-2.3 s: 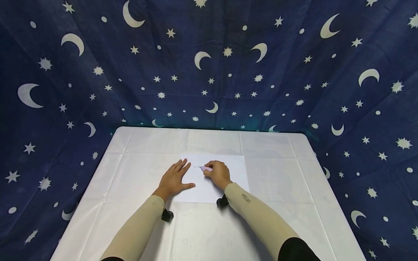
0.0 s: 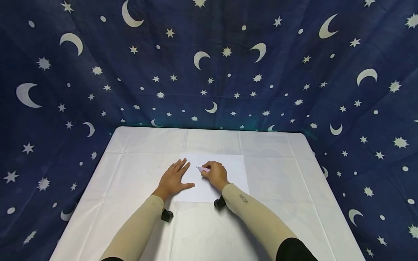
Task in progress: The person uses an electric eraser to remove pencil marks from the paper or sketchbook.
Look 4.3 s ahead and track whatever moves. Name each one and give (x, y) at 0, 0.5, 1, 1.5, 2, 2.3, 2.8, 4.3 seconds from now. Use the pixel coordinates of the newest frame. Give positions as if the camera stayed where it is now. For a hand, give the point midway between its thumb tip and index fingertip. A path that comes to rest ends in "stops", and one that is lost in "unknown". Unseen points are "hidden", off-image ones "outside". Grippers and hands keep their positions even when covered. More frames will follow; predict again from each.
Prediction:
light purple electric eraser: (204, 170) (207, 169) (207, 170) (210, 170) (209, 169) (206, 170) (214, 170) (217, 169)
right hand: (203, 170) (206, 170) (206, 170) (209, 170) (209, 171) (206, 171) (213, 170) (216, 170)

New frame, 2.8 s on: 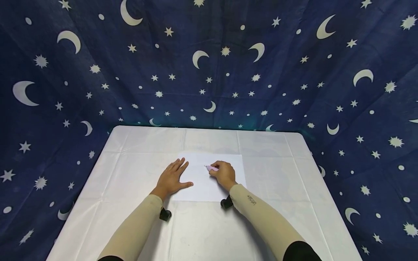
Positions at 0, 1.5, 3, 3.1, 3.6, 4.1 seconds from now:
light purple electric eraser: (212, 169) (215, 168) (219, 171) (224, 171) (256, 171) (257, 170)
right hand: (211, 170) (214, 169) (220, 173) (224, 173) (255, 172) (258, 170)

